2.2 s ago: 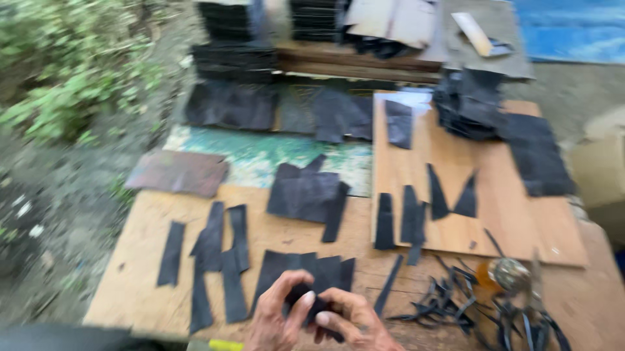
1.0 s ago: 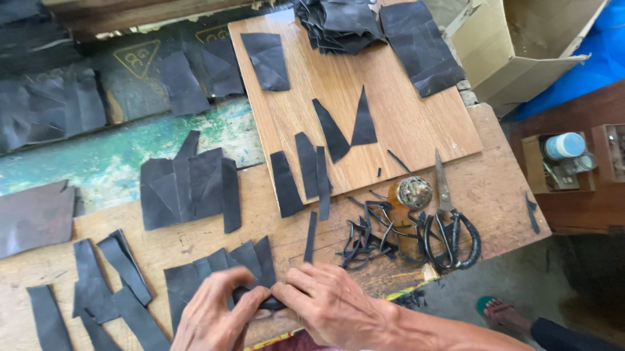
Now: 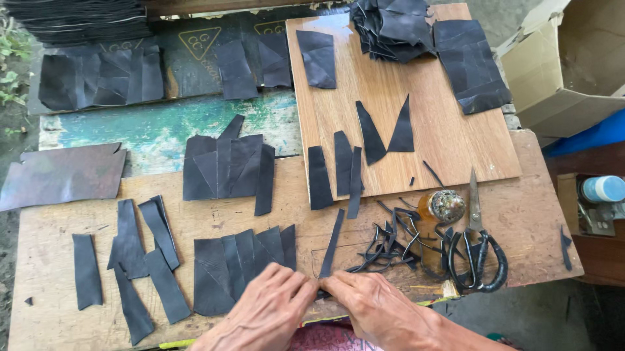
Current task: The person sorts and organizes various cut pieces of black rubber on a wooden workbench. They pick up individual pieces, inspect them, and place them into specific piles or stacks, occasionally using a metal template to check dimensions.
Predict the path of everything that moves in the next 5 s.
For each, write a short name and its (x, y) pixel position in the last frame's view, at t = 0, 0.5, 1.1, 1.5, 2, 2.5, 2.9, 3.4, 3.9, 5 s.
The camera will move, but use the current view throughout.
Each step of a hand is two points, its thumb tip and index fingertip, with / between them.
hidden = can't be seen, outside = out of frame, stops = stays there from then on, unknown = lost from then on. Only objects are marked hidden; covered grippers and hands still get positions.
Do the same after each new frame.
wide black rubber strip: (321, 293) (333, 301) (337, 177) (350, 165) (331, 196) (318, 225) (287, 264) (256, 261) (214, 233) (56, 324)
left hand: (298, 312)/(311, 286) (313, 318)/(318, 302) (322, 201)/(321, 185) (345, 195)/(350, 188) (326, 227)/(337, 225) (316, 258)/(324, 259) (284, 297)/(294, 298) (254, 287)/(252, 266) (227, 261)/(208, 231) (91, 333)/(57, 328)
right hand: (347, 304)/(326, 287) (360, 318)/(345, 301) (339, 169)/(333, 161) (353, 134)/(347, 137) (329, 157)/(328, 157) (310, 179)/(314, 175) (287, 225)/(284, 224) (252, 229)/(250, 220) (253, 199)/(241, 197) (183, 253)/(176, 238)

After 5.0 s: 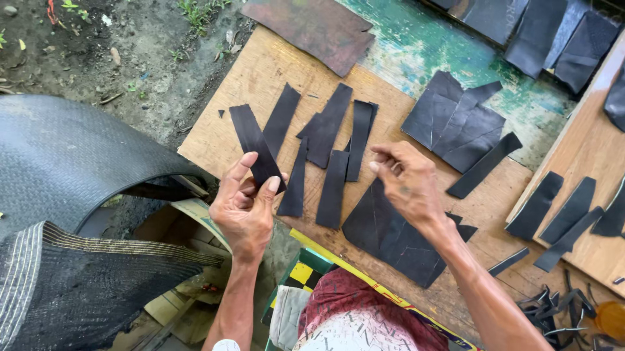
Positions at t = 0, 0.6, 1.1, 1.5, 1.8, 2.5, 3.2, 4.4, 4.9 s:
wide black rubber strip: (257, 148) (219, 156) (237, 156) (285, 149) (306, 140) (311, 138) (331, 141) (336, 148) (336, 148)
black rubber patchwork panel: (453, 122) (453, 122) (453, 122) (453, 122) (453, 122) (453, 122) (453, 122) (467, 117) (386, 89)
long narrow black rubber strip: (484, 166) (484, 166) (484, 166) (484, 166) (484, 166) (484, 166) (484, 166) (521, 185) (515, 196)
short black rubber strip: (332, 189) (345, 184) (352, 167) stops
left hand: (275, 178)/(255, 152) (242, 188)/(220, 163) (243, 175)/(232, 156) (290, 173)/(280, 147) (301, 164)/(301, 138) (350, 170)/(338, 147) (346, 166)/(339, 148) (439, 119)/(429, 99) (355, 96)/(345, 77)
right hand: (372, 168)/(373, 149) (352, 169)/(360, 147) (397, 142)/(404, 153) (418, 148)/(433, 148) (438, 145)/(437, 139) (481, 157)/(484, 143) (516, 180)/(533, 156) (529, 163)/(544, 148) (504, 152)/(510, 143)

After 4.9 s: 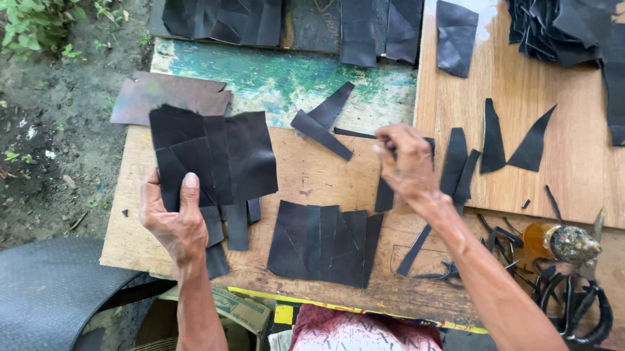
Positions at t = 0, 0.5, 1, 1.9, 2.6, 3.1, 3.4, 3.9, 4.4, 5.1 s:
black rubber patchwork panel: (215, 158) (246, 188) (292, 161) (299, 164) stops
tapered black rubber strip: (320, 135) (318, 126) (336, 101) (487, 262) (490, 273) (490, 273) (490, 273) (490, 273) (490, 273) (484, 258)
triangular black rubber piece: (327, 108) (327, 108) (373, 163) (462, 268) (471, 274) stops
left hand: (193, 175)/(176, 164) (221, 199)/(208, 184) (269, 173)/(256, 155) (254, 209)/(244, 193) (318, 234)/(319, 234) (323, 235)/(322, 231) (324, 234)/(322, 230) (318, 231)/(317, 227) (325, 246)/(323, 228) (366, 257)/(367, 248)
right hand: (376, 146)/(377, 135) (337, 141)/(332, 118) (360, 104)/(359, 95) (482, 282)/(494, 263) (390, 254)/(400, 258) (404, 249)/(409, 246) (427, 249)/(427, 261) (533, 199)/(533, 196) (608, 181)/(590, 176) (479, 278)/(504, 253)

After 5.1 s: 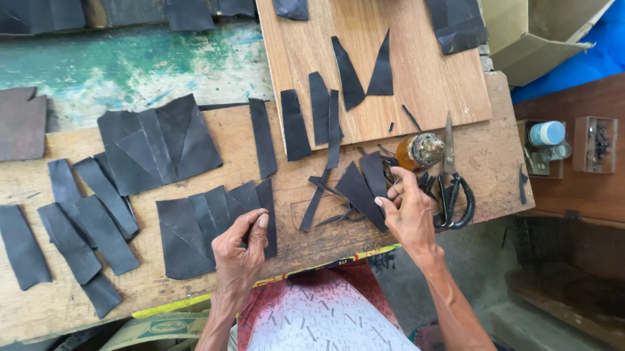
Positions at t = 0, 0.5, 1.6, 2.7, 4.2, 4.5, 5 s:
tapered black rubber strip: (376, 180) (338, 197) (297, 220) (290, 210) (298, 216) stops
left hand: (265, 219)/(265, 210) (267, 183)/(269, 166) (294, 239)/(288, 239) (276, 244)/(270, 195) (280, 245)/(275, 194) (276, 247)/(271, 199) (293, 258)/(303, 188)
right hand: (379, 200)/(392, 170) (343, 202)/(332, 193) (313, 235)/(308, 221) (311, 246)/(310, 202) (295, 242)/(284, 195) (297, 238)/(293, 194) (359, 206)/(368, 171)

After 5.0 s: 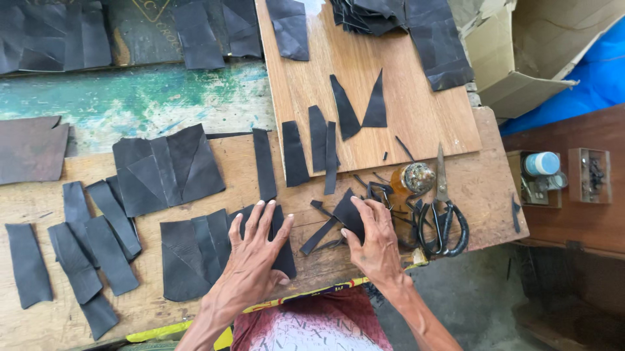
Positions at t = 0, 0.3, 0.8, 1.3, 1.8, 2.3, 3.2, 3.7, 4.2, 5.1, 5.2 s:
tapered black rubber strip: (281, 242) (284, 243) (319, 237) (319, 227) stops
wedge-shaped black rubber piece: (345, 109) (345, 109) (345, 109) (346, 113) (341, 150) (282, 239) (274, 239) (275, 243) (276, 245) stops
left hand: (280, 282)/(292, 212) (281, 271)/(302, 222) (320, 238)/(326, 208) (306, 192)/(324, 162) (316, 202)/(309, 181) (283, 260)/(289, 273) (254, 258)/(246, 233) (272, 260)/(269, 232) (272, 264)/(272, 231) stops
right hand: (346, 231)/(355, 197) (357, 231)/(368, 195) (381, 160)/(377, 149) (346, 119)/(355, 99) (347, 151)/(350, 132) (302, 239)/(300, 215) (292, 274)/(285, 235) (293, 275)/(286, 236) (293, 279)/(282, 228) stops

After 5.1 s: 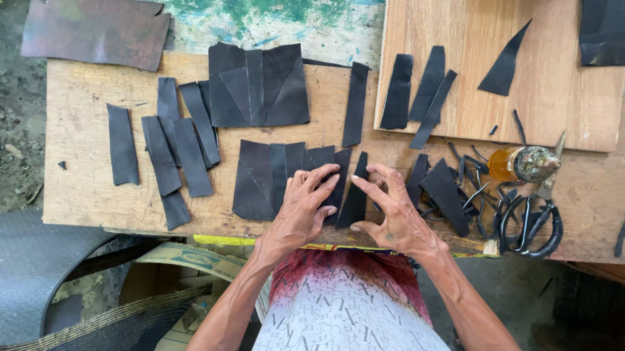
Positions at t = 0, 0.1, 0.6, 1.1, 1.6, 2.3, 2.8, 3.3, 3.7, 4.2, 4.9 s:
wedge-shaped black rubber piece: (355, 193) (355, 195) (331, 212) (333, 194) (333, 194) (333, 194) (333, 194) hidden hidden hidden hidden
rusty metal template: (96, 32) (96, 32) (96, 32) (96, 32) (99, 41) (298, 264) (327, 205) (311, 189) (307, 184) stops
left hand: (329, 212)/(339, 179) (329, 213)/(338, 179) (330, 219)/(335, 190) (115, 81)/(82, 80) (67, 53)/(28, 67) (298, 226)/(303, 211) (257, 201)/(256, 189) (245, 178)/(238, 173) (244, 178)/(239, 174) (249, 176)/(241, 173) (248, 172)/(240, 172)
right hand: (354, 232)/(354, 180) (353, 233)/(354, 181) (351, 222)/(349, 184) (349, 222)/(354, 183) (352, 224)/(357, 193) (379, 221)/(354, 201) (386, 206)/(391, 193) (366, 188)/(375, 171) (363, 184)/(375, 165) stops

